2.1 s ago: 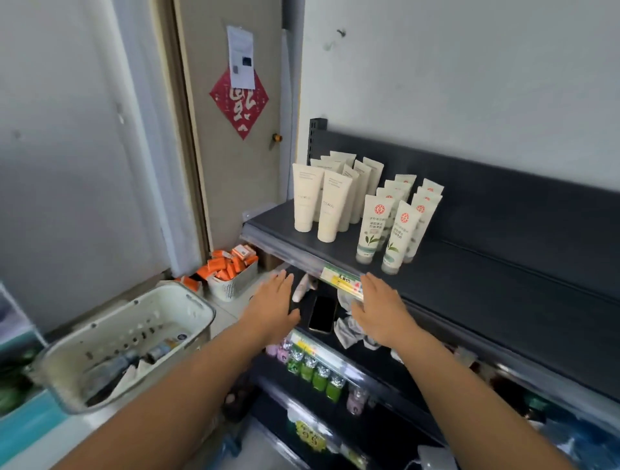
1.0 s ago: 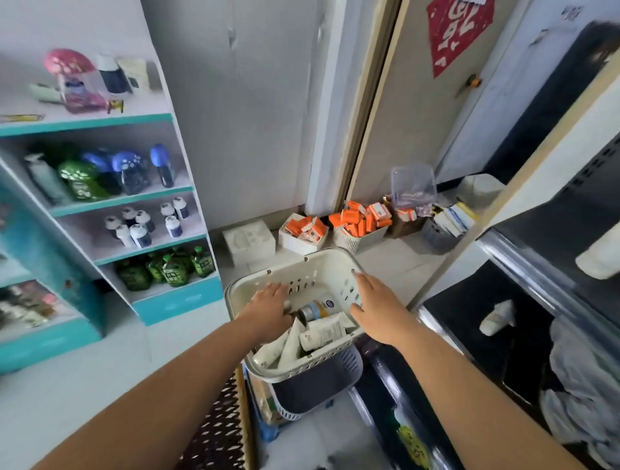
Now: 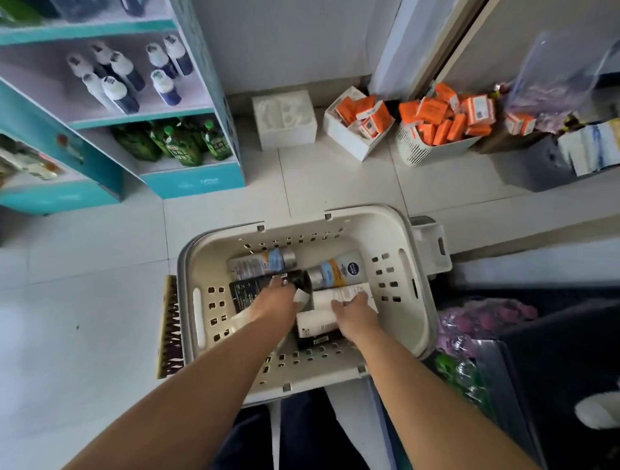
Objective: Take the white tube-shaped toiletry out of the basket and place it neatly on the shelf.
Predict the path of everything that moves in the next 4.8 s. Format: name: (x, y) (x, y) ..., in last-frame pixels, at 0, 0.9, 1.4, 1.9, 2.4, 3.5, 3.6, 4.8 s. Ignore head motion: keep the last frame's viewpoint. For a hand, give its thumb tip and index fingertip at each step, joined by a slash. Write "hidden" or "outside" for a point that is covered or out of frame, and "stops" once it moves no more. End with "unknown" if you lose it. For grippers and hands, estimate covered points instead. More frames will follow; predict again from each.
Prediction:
white tube with blue logo: (297, 301) (281, 296) (244, 330) (298, 438) hidden hidden hidden hidden
white tube with blue logo: (320, 322) (318, 304) (303, 336) outside hidden hidden hidden hidden
left hand: (300, 300)/(293, 291) (271, 252)/(272, 248) (259, 288)/(264, 274) (316, 368)/(346, 361) unknown
right hand: (337, 300)/(360, 293) (322, 302)/(336, 279) (320, 319)/(322, 307) (440, 460)/(461, 435) unknown

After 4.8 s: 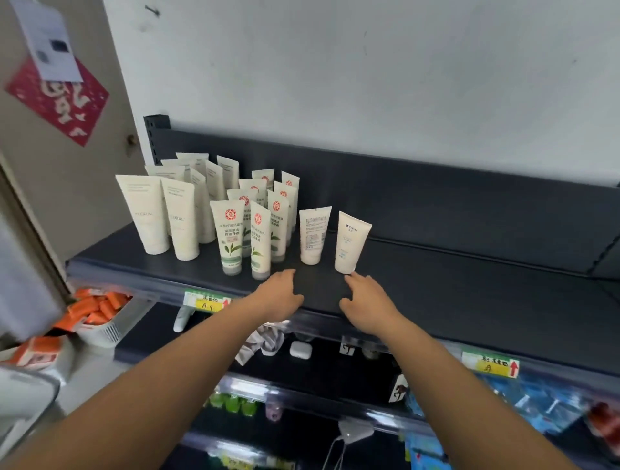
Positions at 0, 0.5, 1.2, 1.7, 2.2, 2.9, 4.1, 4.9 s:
white tube with blue logo: outside outside outside outside outside outside outside (231, 322)
white tube with blue logo: outside outside outside outside outside outside outside (275, 320)
left hand: (304, 295)/(293, 269) (153, 326)/(156, 289) outside outside outside outside outside (257, 305)/(248, 280)
right hand: (344, 300)/(342, 289) (236, 316)/(245, 279) outside outside outside outside/(29, 443) outside (277, 290)/(274, 278)

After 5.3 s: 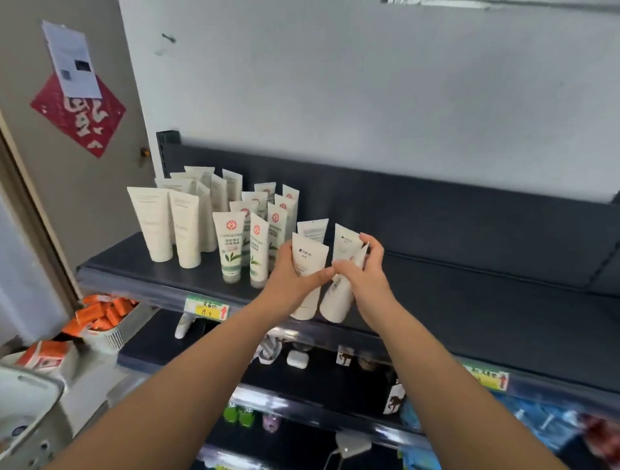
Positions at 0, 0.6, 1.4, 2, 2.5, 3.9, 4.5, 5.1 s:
white tube with blue logo: (307, 274) (302, 264) (307, 264) (301, 256) stops
white tube with blue logo: (342, 289) (341, 274) (335, 274) (342, 274) stops
left hand: (335, 269)/(307, 240) (319, 265)/(295, 239) (318, 254)/(310, 216) (223, 290)/(204, 238) outside outside outside outside
right hand: (331, 264)/(354, 235) (319, 264)/(355, 250) (325, 250)/(346, 229) (229, 280)/(235, 235) outside outside/(3, 435) (5, 445)/(29, 448) outside

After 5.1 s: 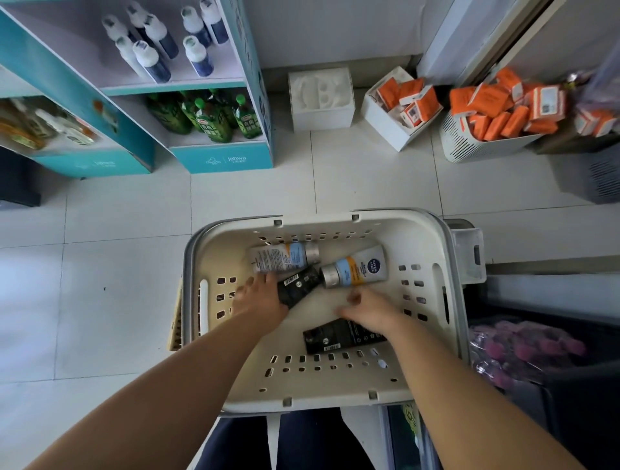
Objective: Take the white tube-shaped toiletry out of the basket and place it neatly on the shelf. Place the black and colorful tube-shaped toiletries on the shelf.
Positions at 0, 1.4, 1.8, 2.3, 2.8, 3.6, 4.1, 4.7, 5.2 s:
black tube with green band: (294, 288) (280, 434) hidden hidden hidden hidden hidden hidden hidden
black tube with white text: (343, 334) (358, 419) outside hidden hidden hidden hidden hidden hidden
left hand: (281, 304)/(272, 277) (299, 364)/(307, 355) unknown
right hand: (332, 309)/(345, 302) (395, 423)/(392, 408) unknown

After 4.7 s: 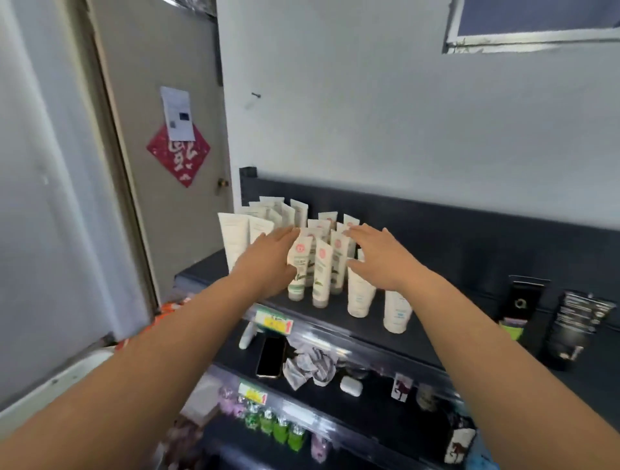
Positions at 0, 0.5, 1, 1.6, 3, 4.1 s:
grey, orange and blue Nivea tube: hidden outside outside outside outside (58, 448)
grey, orange and blue Nivea tube: (94, 426) (94, 426) (94, 426) (94, 426) (98, 446) (96, 434)
left hand: (292, 264)/(297, 224) (36, 319)/(46, 271) outside outside outside outside/(62, 450)
right hand: (348, 257)/(344, 226) (131, 284)/(130, 249) (24, 300)/(21, 269) (32, 340)/(14, 328) (97, 435)/(126, 422) (89, 440)/(94, 432)

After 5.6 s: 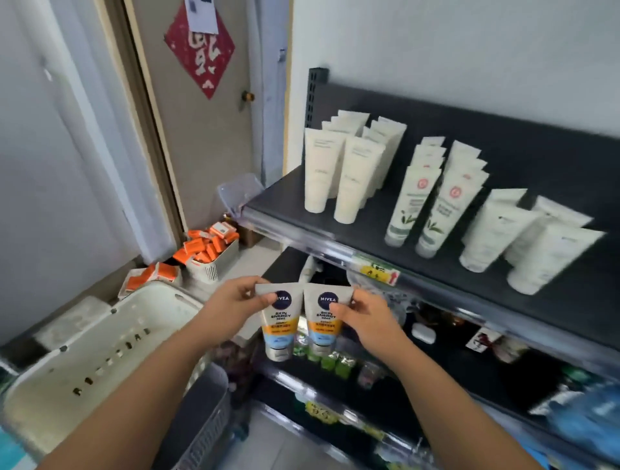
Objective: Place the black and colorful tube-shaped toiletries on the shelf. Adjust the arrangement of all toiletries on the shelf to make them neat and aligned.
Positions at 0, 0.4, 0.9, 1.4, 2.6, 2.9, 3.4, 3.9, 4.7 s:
grey, orange and blue Nivea tube: (279, 319) (538, 363) outside outside outside outside hidden hidden hidden
grey, orange and blue Nivea tube: (325, 317) (561, 367) outside outside outside outside hidden hidden hidden
left hand: (273, 298)/(277, 296) (491, 321)/(500, 319) outside outside (532, 226)/(551, 186) (412, 185)/(428, 145) (319, 142)/(337, 113) (313, 142)/(322, 132) (317, 145)/(327, 140)
right hand: (332, 308)/(329, 303) (586, 353)/(575, 351) outside outside outside (528, 210)/(523, 175) (402, 157)/(401, 124) (358, 146)/(353, 137) (361, 149)/(355, 152)

